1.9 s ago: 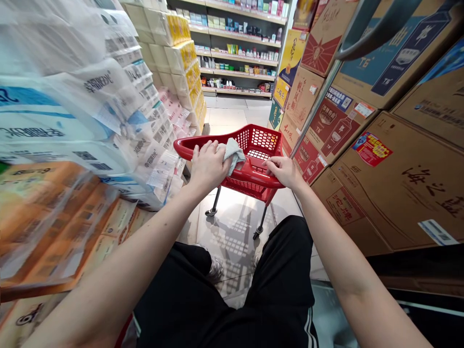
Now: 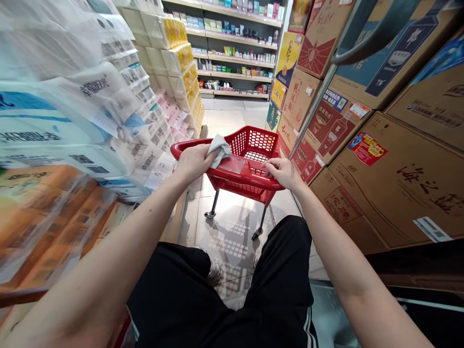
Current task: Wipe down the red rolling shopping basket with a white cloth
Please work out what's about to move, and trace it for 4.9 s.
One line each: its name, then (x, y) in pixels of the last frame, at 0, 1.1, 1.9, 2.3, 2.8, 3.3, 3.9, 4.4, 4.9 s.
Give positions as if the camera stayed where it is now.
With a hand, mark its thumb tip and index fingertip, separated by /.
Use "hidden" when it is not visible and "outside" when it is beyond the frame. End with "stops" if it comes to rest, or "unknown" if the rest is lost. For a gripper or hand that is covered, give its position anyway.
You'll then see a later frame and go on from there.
white cloth: (218, 149) (228, 149) (238, 155) (239, 155) (239, 154) (232, 154) (220, 146) (218, 147) (222, 147)
left hand: (219, 151)/(218, 152) (229, 147)/(225, 152) (240, 152)/(231, 158) (239, 152)/(231, 158) (239, 154)/(232, 159) (232, 152)/(228, 156) (220, 145)/(214, 153) (217, 143)/(208, 150) (220, 142)/(212, 151)

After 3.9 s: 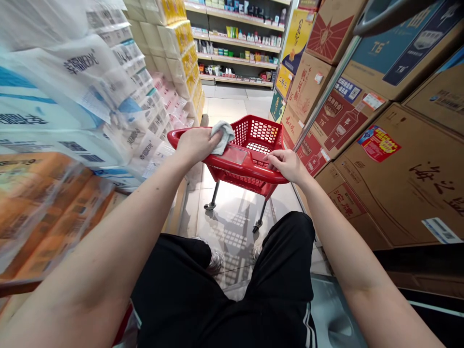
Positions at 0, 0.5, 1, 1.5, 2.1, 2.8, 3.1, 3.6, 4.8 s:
red rolling shopping basket: (243, 157) (245, 157) (247, 157) (250, 156) (249, 157) (248, 154) (246, 153) (246, 155) (226, 159)
white cloth: (223, 135) (221, 137) (225, 137) (225, 138) (222, 147) (213, 143) (213, 146) (224, 163) (278, 148)
left hand: (224, 134)/(216, 143) (220, 133)/(210, 140) (223, 131)/(214, 141) (223, 135)/(217, 147) (221, 149)/(218, 152) (213, 141)/(208, 146) (214, 142)/(203, 154) (230, 153)/(217, 162) (222, 147)/(226, 154)
right hand: (271, 158)/(266, 163) (273, 158)/(268, 164) (279, 155)/(277, 162) (273, 154)/(277, 166) (269, 158)/(275, 170) (266, 162)/(276, 174) (272, 159)/(280, 172) (292, 150)/(291, 159) (287, 128)/(286, 121)

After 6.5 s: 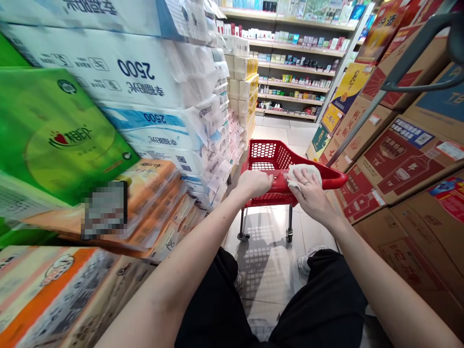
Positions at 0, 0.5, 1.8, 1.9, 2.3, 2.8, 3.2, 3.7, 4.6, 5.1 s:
red rolling shopping basket: (276, 175) (280, 171) (291, 173) (291, 173) (292, 172) (292, 173) (294, 172) stops
white cloth: (302, 176) hidden (312, 170) (325, 169) (322, 170) (323, 166) (319, 167) (318, 175) (322, 174) (320, 168)
left hand: (274, 176)/(263, 184) (276, 175)/(262, 184) (281, 173)/(270, 179) (282, 172)/(271, 179) (282, 172)/(272, 177) (284, 172)/(272, 178) (293, 170)/(280, 175) (295, 170)/(283, 171) stops

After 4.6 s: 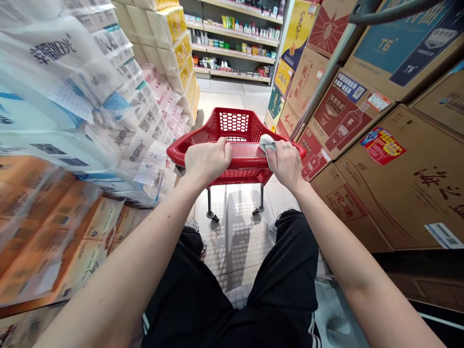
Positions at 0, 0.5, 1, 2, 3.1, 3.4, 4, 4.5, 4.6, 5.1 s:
white cloth: (267, 144) (265, 137) (260, 138) (256, 143) (266, 136) (268, 135) (256, 140) (256, 144) (257, 144) (255, 140)
left hand: (230, 145)/(222, 148) (231, 145)/(224, 147) (233, 144)/(227, 146) (232, 144)/(226, 145) (221, 147)/(210, 156) (222, 149)/(212, 156) (229, 150)/(220, 158) (229, 148)/(223, 156) (229, 148)/(223, 157) (235, 147)/(228, 155)
right hand: (269, 149)/(272, 148) (268, 140)/(270, 144) (262, 140)/(266, 140) (258, 147)/(260, 136) (268, 137)/(269, 147) (270, 137)/(269, 141) (258, 140)/(259, 142) (256, 147)/(253, 140) (256, 146)/(254, 141) (255, 140)/(256, 141)

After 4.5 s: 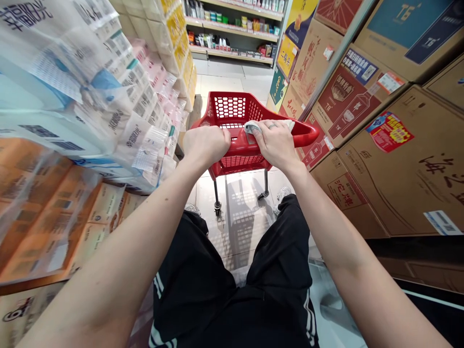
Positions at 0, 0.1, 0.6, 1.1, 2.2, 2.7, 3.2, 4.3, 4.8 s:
red rolling shopping basket: (237, 134) (237, 134) (240, 134) (239, 134) (242, 129) (244, 129) (243, 131) (247, 132) (248, 134)
white cloth: (255, 127) (256, 126) (254, 122) (268, 128) (269, 115) (272, 116) hidden (275, 120) (280, 127)
left hand: (226, 131)/(220, 140) (226, 131)/(220, 141) (232, 130)/(226, 140) (236, 133)/(229, 140) (244, 135)/(237, 147) (250, 137)/(244, 149) (239, 134)/(230, 147) (236, 134)/(231, 149) (235, 132)/(232, 148)
right hand: (255, 129)/(252, 123) (255, 128)/(253, 124) (254, 122)/(255, 124) (253, 140)/(248, 126) (270, 115)/(271, 127) (274, 114)/(276, 128) unknown

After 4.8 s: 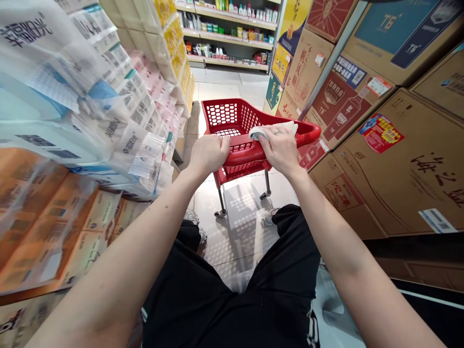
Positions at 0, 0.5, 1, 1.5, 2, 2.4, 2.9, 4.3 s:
red rolling shopping basket: (241, 138) (244, 138) (244, 138) (244, 137) (248, 135) (250, 133) (250, 131) (242, 139)
white cloth: (272, 130) (278, 130) (280, 133) (283, 134) (303, 132) (308, 131) hidden (294, 126)
right hand: (261, 135)/(256, 129) (269, 135)/(262, 128) (265, 147)/(258, 131) (272, 149)/(268, 133) (293, 140)/(294, 125) (295, 132)/(297, 120) unknown

